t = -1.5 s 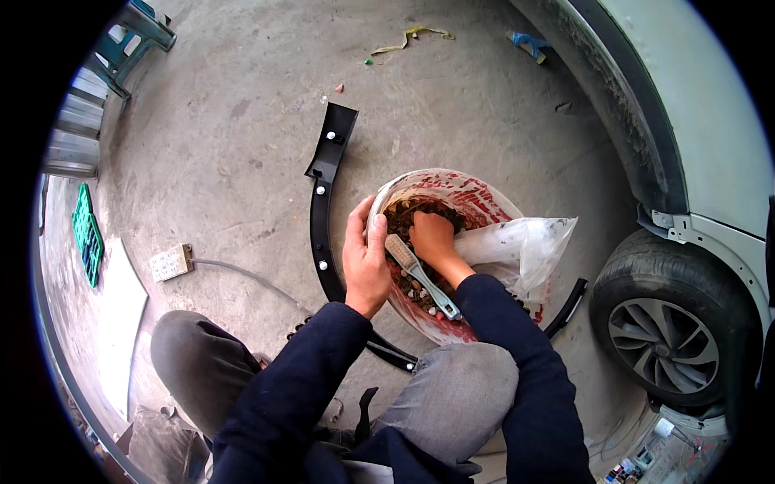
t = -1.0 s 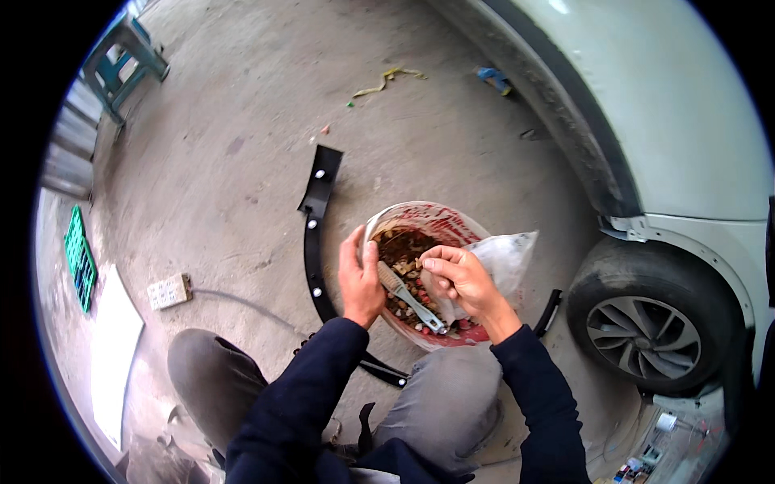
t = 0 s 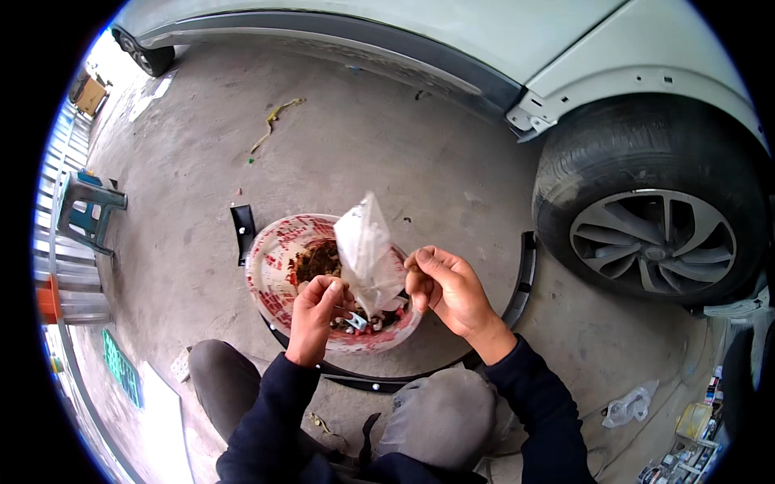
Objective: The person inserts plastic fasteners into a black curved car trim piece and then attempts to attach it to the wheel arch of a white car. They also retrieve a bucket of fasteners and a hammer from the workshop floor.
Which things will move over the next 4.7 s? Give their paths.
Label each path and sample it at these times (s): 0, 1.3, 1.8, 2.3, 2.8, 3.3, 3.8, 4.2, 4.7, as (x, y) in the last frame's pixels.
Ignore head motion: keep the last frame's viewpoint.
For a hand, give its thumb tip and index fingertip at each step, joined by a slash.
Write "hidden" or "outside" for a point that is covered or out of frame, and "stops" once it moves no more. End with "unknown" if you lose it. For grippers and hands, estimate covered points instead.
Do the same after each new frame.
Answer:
white bucket with red stains: (329, 283) (331, 281) (332, 283) (336, 291) (329, 281) (367, 288) stops
small metal screw: (408, 263) (361, 238) hidden hidden hidden hidden (668, 368) hidden hidden
left hand: (337, 282)/(344, 290) (370, 307)/(362, 319) (380, 312)/(372, 322) (347, 318)/(347, 314) (324, 312)/(316, 318) (330, 310)/(337, 297) (630, 334)/(637, 345) (667, 307)/(670, 313) (695, 327)/(692, 325)
right hand: (424, 251)/(410, 264) (410, 226)/(399, 225) (505, 298)/(497, 305) (466, 401)/(456, 405) (543, 458)/(530, 461) (610, 429)/(602, 431) (650, 361)/(643, 360) (676, 341)/(672, 341) (679, 340)/(683, 338)

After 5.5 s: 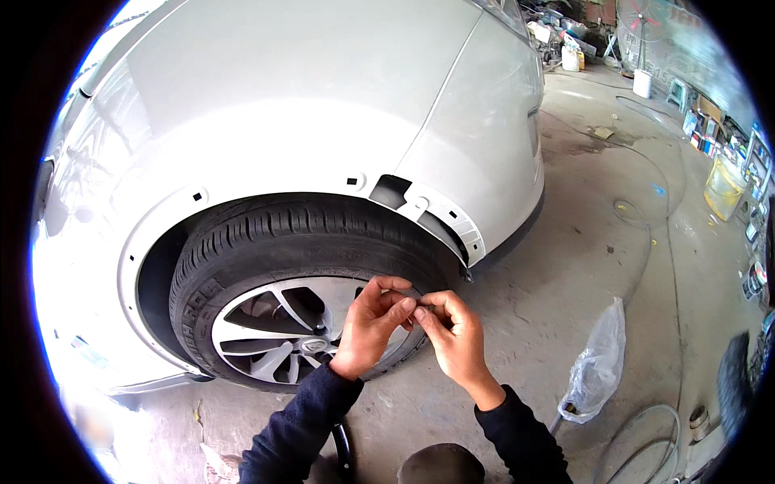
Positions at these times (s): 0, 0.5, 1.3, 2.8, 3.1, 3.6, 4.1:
small metal screw: (415, 305) (432, 216) (415, 201) (433, 200) (433, 200) (433, 200) (422, 202)
left hand: (410, 302)/(409, 288) (409, 251)/(398, 213) (421, 254)/(404, 215) (423, 256)/(412, 210) (404, 249)/(397, 210) (407, 251)/(403, 209) (412, 250)/(414, 210)
right hand: (417, 309)/(421, 305) (436, 225)/(438, 221) (427, 215)/(427, 210) (498, 314)/(490, 311) (453, 303)/(442, 320) (436, 240)/(435, 238) (424, 214)/(425, 211)

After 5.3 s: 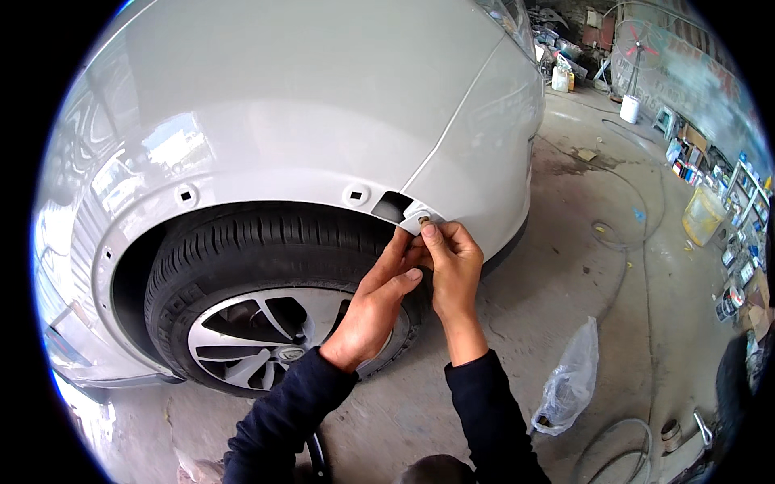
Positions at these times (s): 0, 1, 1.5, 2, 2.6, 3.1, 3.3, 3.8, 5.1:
white bucket with red stains: (203, 473) (203, 473) (203, 473) (203, 473) (203, 473) (203, 473) outside outside outside
left hand: (417, 273)/(415, 227) (411, 268)/(415, 225) (415, 261)/(426, 221) (406, 274)/(405, 228) (352, 367)/(366, 340) outside/(196, 477) outside outside outside
right hand: (428, 224)/(425, 236) (427, 220)/(419, 232) (428, 213)/(422, 230) (425, 219)/(418, 239) (416, 324)/(412, 336) (343, 423)/(348, 430) (328, 436)/(334, 442) (315, 461)/(323, 466) outside

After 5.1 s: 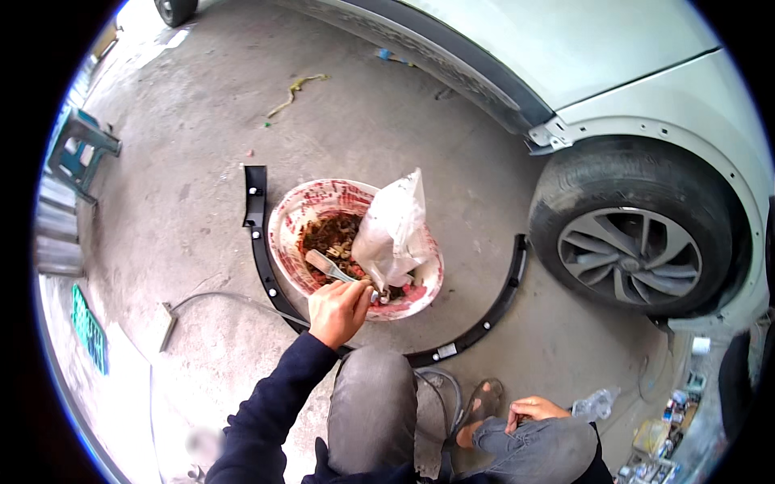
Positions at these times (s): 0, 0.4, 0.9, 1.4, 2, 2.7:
white bucket with red stains: (354, 249) (381, 259) (390, 280) (346, 309) (327, 294) (333, 292)
translucent plastic bag with contents: (391, 230) (391, 230) (391, 230) (391, 230) (376, 263) (371, 282)
left hand: (368, 290)/(366, 285) (275, 244)/(264, 224) (276, 286)/(258, 261) (300, 316)/(265, 286) (293, 310)/(262, 283) (289, 304)/(262, 281)
right hand: (511, 408)/(509, 422) (490, 337)/(486, 345) (390, 315)/(384, 301) (397, 337)/(387, 313) (397, 277)/(369, 238) (398, 313)/(383, 300)

